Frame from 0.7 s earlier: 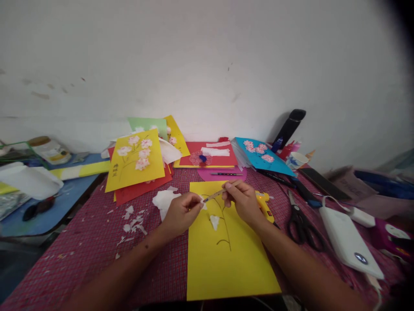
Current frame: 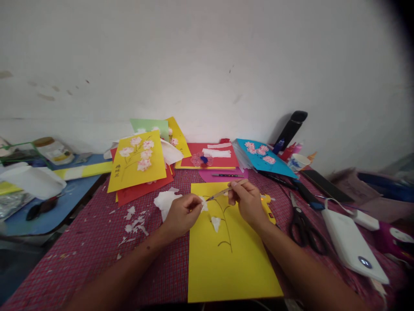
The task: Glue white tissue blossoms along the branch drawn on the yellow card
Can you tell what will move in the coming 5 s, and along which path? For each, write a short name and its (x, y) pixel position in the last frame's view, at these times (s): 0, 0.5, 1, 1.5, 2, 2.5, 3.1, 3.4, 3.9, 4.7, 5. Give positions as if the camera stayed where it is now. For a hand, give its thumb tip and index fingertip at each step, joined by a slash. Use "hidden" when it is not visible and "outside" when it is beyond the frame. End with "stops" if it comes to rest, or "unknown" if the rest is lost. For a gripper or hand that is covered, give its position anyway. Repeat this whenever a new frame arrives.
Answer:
thin wooden stick: (226, 190) (228, 181) (227, 183) (227, 187) (218, 191) (208, 203) (208, 204) (214, 208) (224, 190) stops
small white tissue blossom: (204, 204) (212, 212) (227, 217) stops
left hand: (200, 205)/(201, 207) (205, 213)/(210, 215) (198, 213)/(206, 218) (204, 216)/(209, 215) (203, 204)/(209, 200) (200, 198)/(204, 199) (202, 197)/(201, 208) (203, 196)/(205, 210) (170, 186)/(173, 188) (167, 188)/(170, 191) (173, 193)/(176, 193)
right hand: (232, 183)/(231, 188) (235, 182)/(229, 180) (235, 183)/(228, 179) (232, 184)/(228, 189) (224, 197)/(216, 191) (213, 209)/(207, 203) (212, 210)/(206, 207) (215, 216)/(207, 209) (227, 192)/(223, 189) (225, 193)/(220, 191) (224, 194)/(220, 191)

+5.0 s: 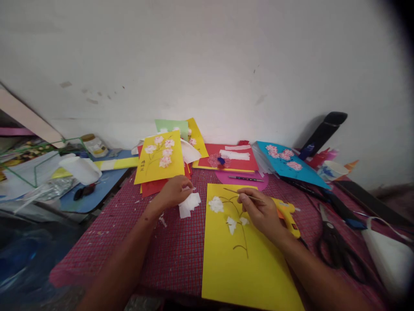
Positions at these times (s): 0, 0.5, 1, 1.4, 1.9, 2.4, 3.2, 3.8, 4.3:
thin wooden stick: (243, 195) (244, 195) (244, 194) (241, 192) (234, 200) (235, 199) stops
white tissue blossom: hidden hidden hidden (205, 198) (213, 199) (212, 198) (215, 198) stops
left hand: (190, 191)/(193, 191) (188, 202)/(197, 196) unknown

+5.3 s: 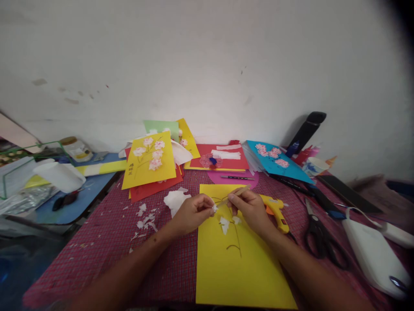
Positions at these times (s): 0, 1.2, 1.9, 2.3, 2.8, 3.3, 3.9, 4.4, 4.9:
right hand: (230, 195)/(232, 201) (232, 195)/(230, 195) (234, 193)/(232, 197) (232, 196)/(231, 202) (230, 197)/(228, 199) (232, 194)/(230, 195) (231, 193)/(231, 197) (233, 192)/(233, 197) (236, 191)/(237, 194)

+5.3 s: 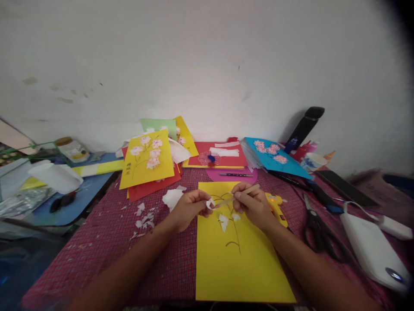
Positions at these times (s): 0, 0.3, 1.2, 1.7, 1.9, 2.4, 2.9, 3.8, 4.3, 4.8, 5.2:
thin wooden stick: (233, 198) (241, 189) (235, 189) (234, 189) (234, 189) (234, 190) (236, 188) (229, 193) (233, 190) (230, 193) (229, 195)
white tissue blossom: (210, 204) (214, 212) (218, 224) stops
white tissue blossom: hidden hidden hidden hidden hidden (184, 208) (206, 205) (209, 200) stops
left hand: (211, 203)/(209, 200) (213, 209)/(214, 208) (181, 197)/(183, 200) (169, 212)/(184, 210) (173, 210)/(177, 212) (179, 208)/(177, 212) (204, 204)/(201, 207) (210, 200)/(205, 200) (209, 205)/(207, 195) (213, 207)/(210, 199) (212, 205)/(209, 199)
right hand: (236, 193)/(233, 193) (243, 186)/(242, 185) (237, 189)/(234, 188) (236, 189)/(233, 188) (236, 189)/(233, 188) (235, 190)/(232, 189) (237, 185)/(234, 190) (231, 190)/(231, 200) (231, 187)/(232, 197) (230, 189)/(230, 197) (229, 191)/(228, 199)

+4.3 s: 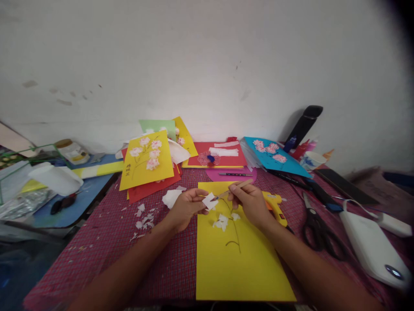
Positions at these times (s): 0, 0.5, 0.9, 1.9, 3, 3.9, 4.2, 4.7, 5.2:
thin wooden stick: (232, 190) (230, 193) (228, 195) (228, 195) (231, 199) (229, 195) stops
white tissue blossom: (209, 200) (211, 201) (210, 202) (211, 202) (215, 211) (213, 207) (213, 209) (214, 205) (212, 204)
left hand: (209, 205)/(207, 195) (212, 207)/(209, 199) (212, 205)/(209, 199) (213, 204)/(209, 199) (217, 216)/(217, 205) (217, 212)/(216, 205) (215, 210)/(214, 205) (215, 211)/(215, 201) (215, 206)/(212, 201)
right hand: (231, 187)/(232, 197) (229, 189)/(229, 197) (228, 191)/(227, 199) (229, 191)/(227, 200) (228, 200)/(226, 199) (227, 195)/(229, 199) stops

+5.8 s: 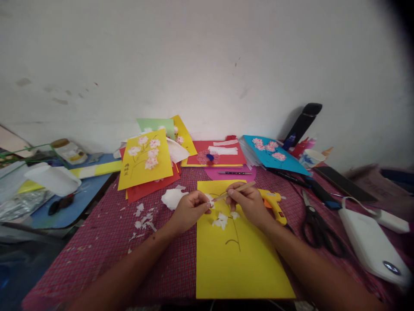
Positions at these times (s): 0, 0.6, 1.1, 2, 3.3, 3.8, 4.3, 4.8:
thin wooden stick: (232, 192) (242, 187) (240, 188) (237, 190) (227, 195) stops
white tissue blossom: (210, 202) (230, 242) stops
left hand: (212, 204)/(208, 204) (212, 217)/(222, 216) (181, 194)/(186, 192) (184, 190)/(183, 195) (205, 200)/(203, 192) (208, 201)/(203, 194) stops
right hand: (230, 189)/(229, 193) (239, 184)/(238, 186) (236, 186)/(235, 189) (234, 187)/(233, 189) (229, 191)/(226, 192) (228, 194)/(225, 194) (226, 196)/(222, 200) (225, 195)/(222, 202)

